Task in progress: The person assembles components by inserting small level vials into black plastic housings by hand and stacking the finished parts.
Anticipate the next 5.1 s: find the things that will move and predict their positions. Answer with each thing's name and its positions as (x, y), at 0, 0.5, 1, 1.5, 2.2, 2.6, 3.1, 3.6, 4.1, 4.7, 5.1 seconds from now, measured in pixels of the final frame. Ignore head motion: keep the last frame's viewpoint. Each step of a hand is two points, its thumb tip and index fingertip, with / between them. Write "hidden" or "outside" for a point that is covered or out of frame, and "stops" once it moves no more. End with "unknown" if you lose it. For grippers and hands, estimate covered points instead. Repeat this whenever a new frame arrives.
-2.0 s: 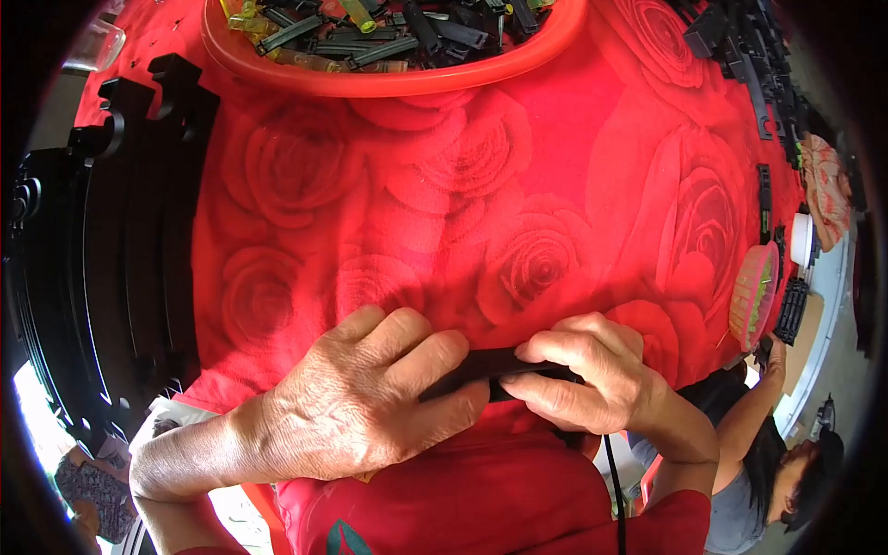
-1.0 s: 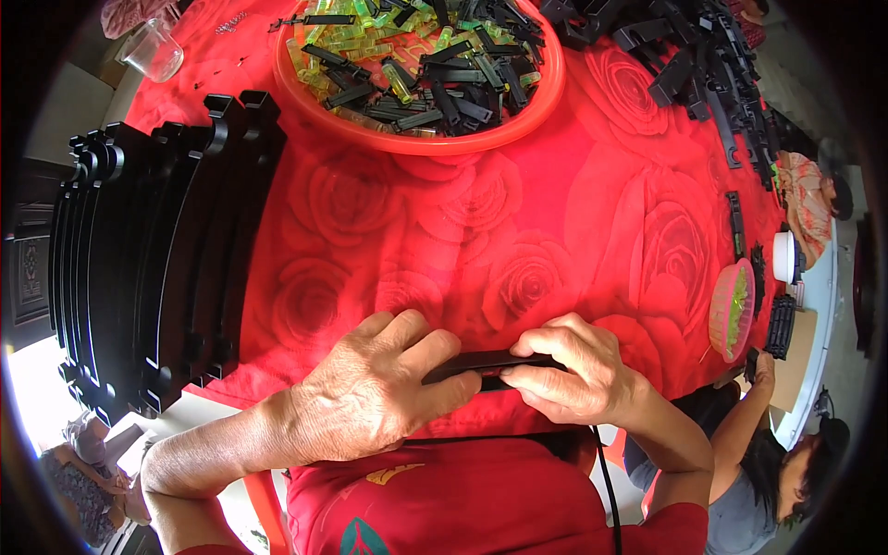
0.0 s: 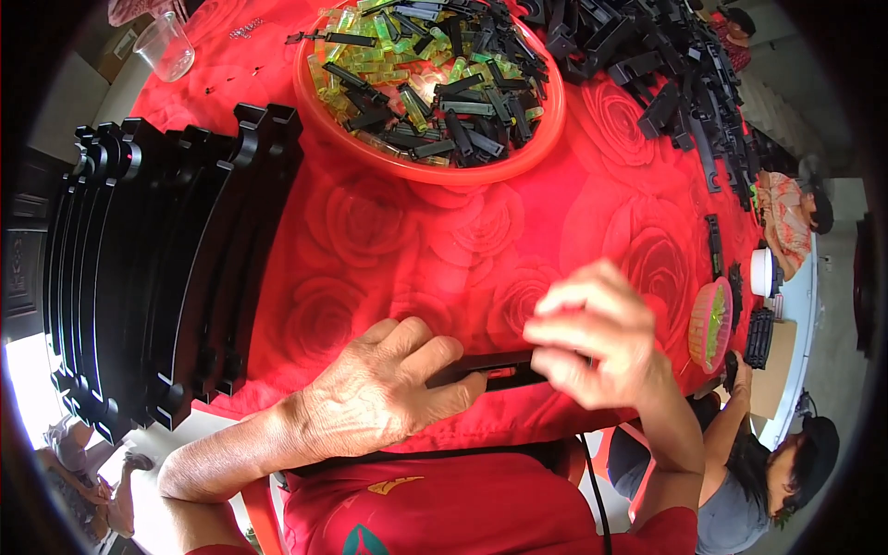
long black plastic housing: (472, 369) (468, 371) (470, 372) (470, 372) (470, 379) (481, 390) (484, 400) (495, 402) (494, 401) (504, 396) (505, 395)
small flat black plastic strip: hidden (492, 135) (525, 306) (503, 370) (517, 383) (523, 397) (521, 404) (534, 420) (529, 417) (545, 409) hidden
left hand: (433, 397)/(477, 380) (440, 400)/(479, 382) (468, 402)/(459, 351) (476, 400)/(478, 360) (440, 385)/(452, 373) (464, 398)/(491, 349) (484, 410)/(486, 375) (476, 419)/(489, 385) (472, 420)/(490, 390) (484, 414)/(505, 387) (491, 412)/(507, 385)
right hand: (532, 351)/(535, 330) (510, 147)/(522, 145) (549, 307)/(558, 299) (521, 370)/(528, 354) (538, 385)/(545, 377) (544, 397)/(552, 386) (534, 409)/(544, 397) (551, 422)/(565, 412) (547, 420)/(556, 413) (567, 410)/(580, 405) (562, 409)/(572, 406)

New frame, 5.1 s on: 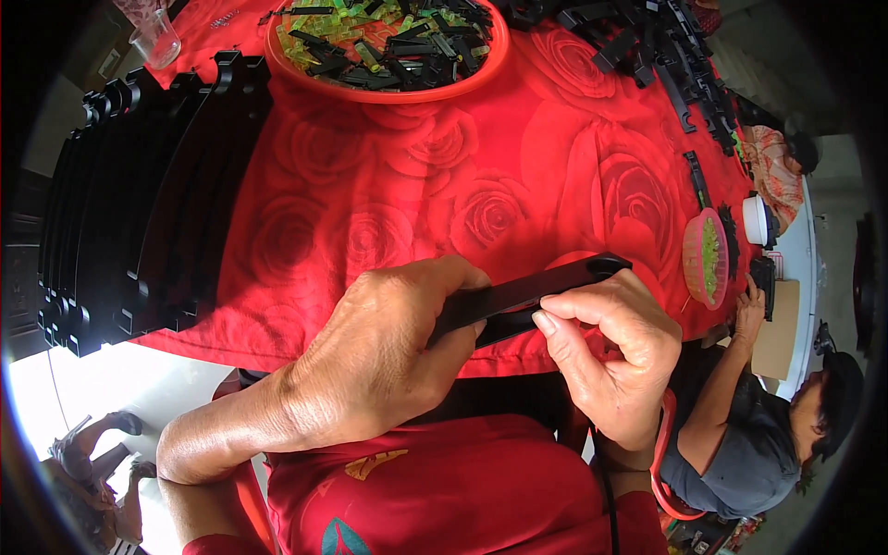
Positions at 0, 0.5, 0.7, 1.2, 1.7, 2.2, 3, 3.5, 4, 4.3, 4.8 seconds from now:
long black plastic housing: (477, 308) (492, 299) (493, 298) (495, 298) (492, 302) (495, 305) (491, 302) (478, 311) (478, 312) (467, 312) (457, 298)
left hand: (462, 326)/(477, 297) (477, 315)/(490, 289) (477, 315)/(491, 290) (480, 315)/(492, 294) (475, 318)/(486, 298) (473, 323)/(494, 295) (454, 323)/(472, 294) (441, 334)/(465, 303) (448, 333)/(466, 305) (442, 331)/(451, 301) (449, 310)/(444, 286)
right hand: (541, 316)/(550, 304) (562, 312)/(570, 298) (565, 311)/(574, 298) (562, 311)/(570, 299) (554, 309)/(559, 278) (530, 320)/(523, 289) (553, 310)/(554, 257) (539, 316)/(534, 280) (536, 320)/(529, 289) (523, 322)/(512, 296) (536, 296)/(533, 262)

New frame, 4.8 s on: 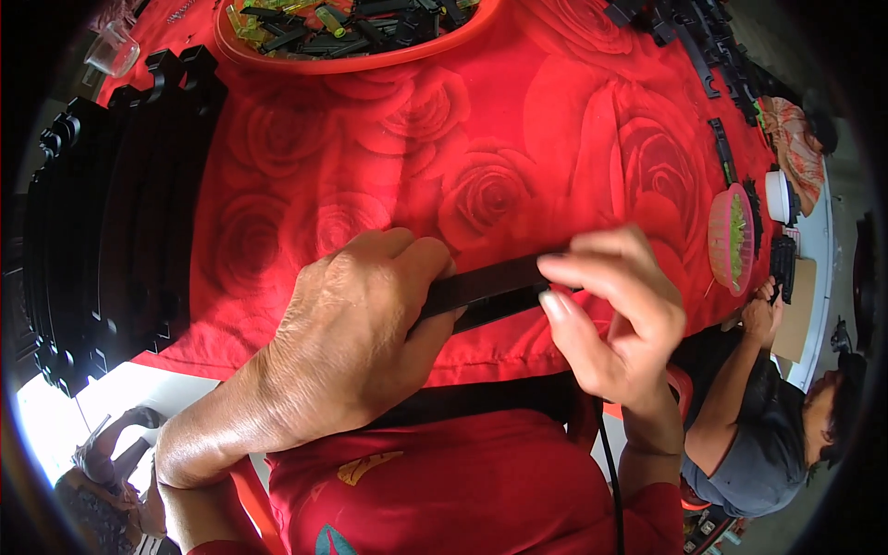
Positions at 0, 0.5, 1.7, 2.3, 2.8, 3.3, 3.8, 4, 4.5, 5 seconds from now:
left hand: (442, 310)/(435, 282) (442, 307)/(431, 284) (446, 292)/(430, 270) (444, 292)/(431, 268) (442, 294)/(433, 264) (442, 295)/(434, 264) (449, 294)/(433, 265) (445, 297)/(426, 270) (441, 320)/(431, 292) (445, 327)/(436, 306)
right hand: (544, 294)/(540, 256) (512, 322)/(493, 304) (509, 316)/(502, 284) (519, 282)/(497, 246) (517, 284)/(494, 246) (509, 277)/(496, 248) (513, 283)/(503, 241) (546, 306)/(547, 268) (515, 329)/(509, 305) (505, 338)/(495, 312)

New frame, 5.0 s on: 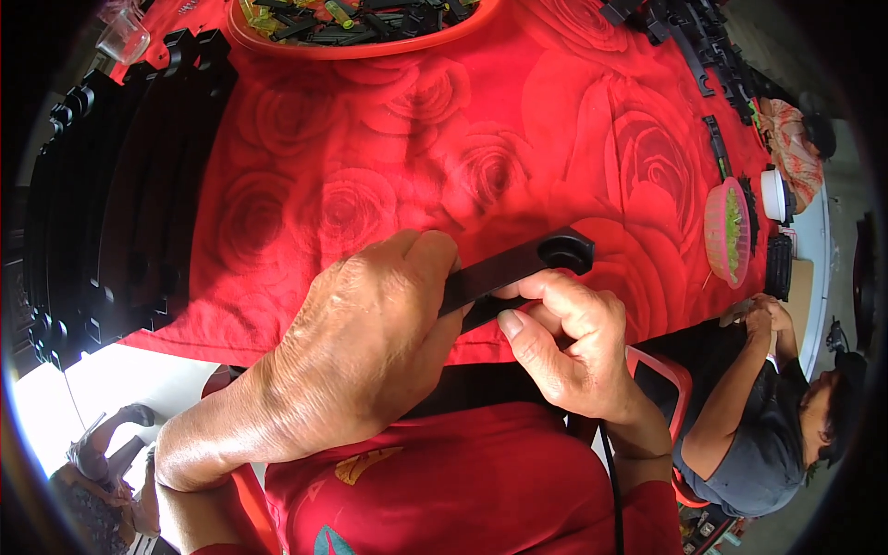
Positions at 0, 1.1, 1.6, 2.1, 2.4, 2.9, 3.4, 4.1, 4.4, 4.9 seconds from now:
long black plastic housing: (451, 293) (459, 266) (459, 257) (445, 268) (449, 270) (455, 266) stops
left hand: (445, 307)/(435, 286) (449, 278)/(433, 246) (451, 261)/(442, 234) (410, 304)/(444, 275) (411, 306)/(456, 277) (422, 309)/(463, 276) (416, 315)/(463, 279) (419, 318)/(467, 288) stops
right hand: (504, 318)/(494, 292) (533, 250)/(531, 217) (542, 269)/(530, 251) (515, 301)/(496, 274) (513, 306)/(494, 280) (516, 310)/(496, 285) (525, 307)/(500, 251) (528, 258)/(523, 229) (509, 277)/(507, 245) (511, 274)/(506, 251)

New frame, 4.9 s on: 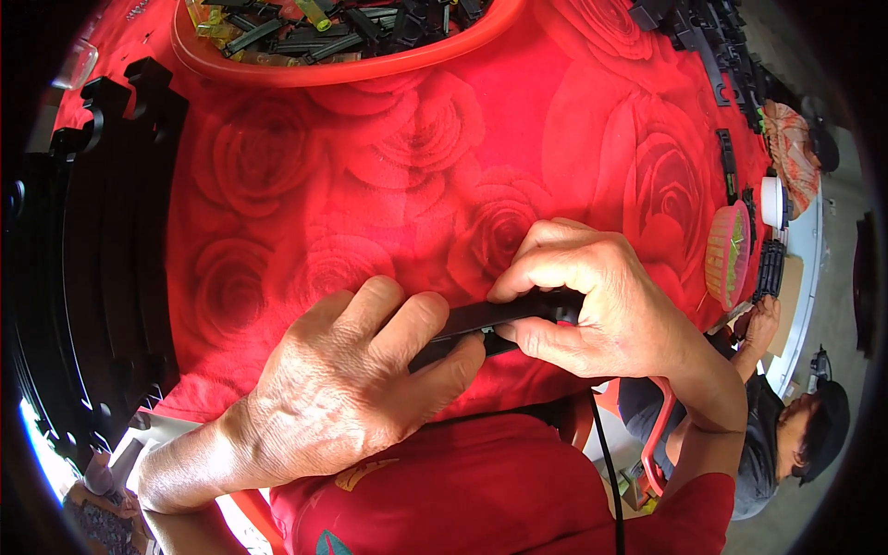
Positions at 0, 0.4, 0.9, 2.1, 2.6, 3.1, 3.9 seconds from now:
long black plastic housing: (458, 329) (461, 331) (464, 331) (415, 336) (421, 345) (428, 362) (449, 372)
left hand: (415, 375)/(471, 350) (414, 378)/(473, 353) (415, 377)/(474, 353) (380, 368)/(418, 325) (395, 370)/(424, 341) (398, 373)/(430, 344) (441, 378)/(437, 344)
right hand: (515, 330)/(511, 307) (517, 325)/(517, 304) (517, 334)/(516, 309) (470, 380)/(437, 352) (464, 386)/(458, 365) (495, 400)/(489, 388) (559, 266)/(559, 242)

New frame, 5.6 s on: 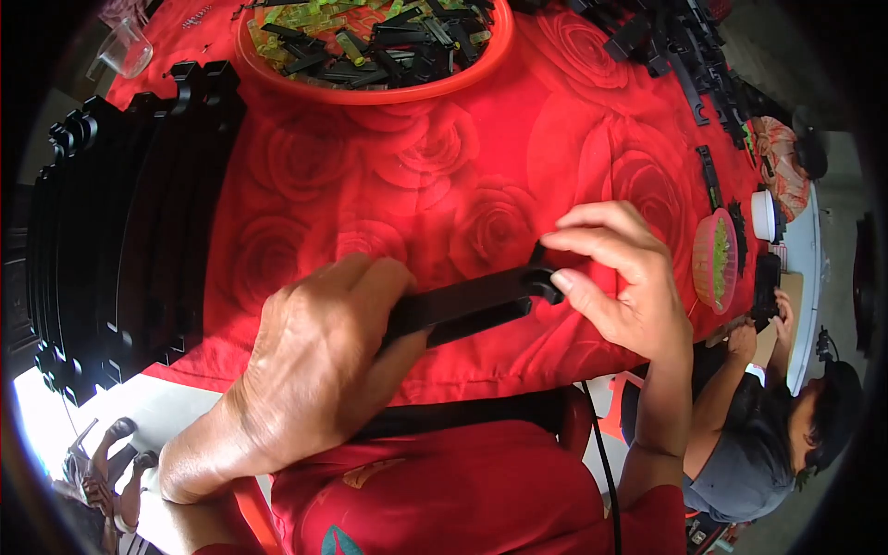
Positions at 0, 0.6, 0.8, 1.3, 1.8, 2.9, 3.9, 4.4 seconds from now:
long black plastic housing: (433, 311) (419, 297) (424, 290) (430, 306) (436, 326) (472, 344) (488, 328) (508, 336)
small flat black plastic strip: (538, 254) (549, 271) (573, 269) (478, 313) (468, 327) hidden hidden hidden
left hand: (407, 342)/(413, 301) (388, 337)/(386, 277) (383, 324)/(392, 278) (397, 343)/(404, 280) (424, 369)/(423, 304) (448, 364)/(461, 331) (473, 343)/(484, 317) (481, 356)/(501, 322)
right hand: (560, 273)/(555, 237) (562, 278)/(569, 263) (585, 279)/(595, 269) (504, 317)/(510, 299) (492, 330)/(496, 311) (534, 354)/(540, 344) (548, 343)/(567, 324) (563, 349)/(593, 319)

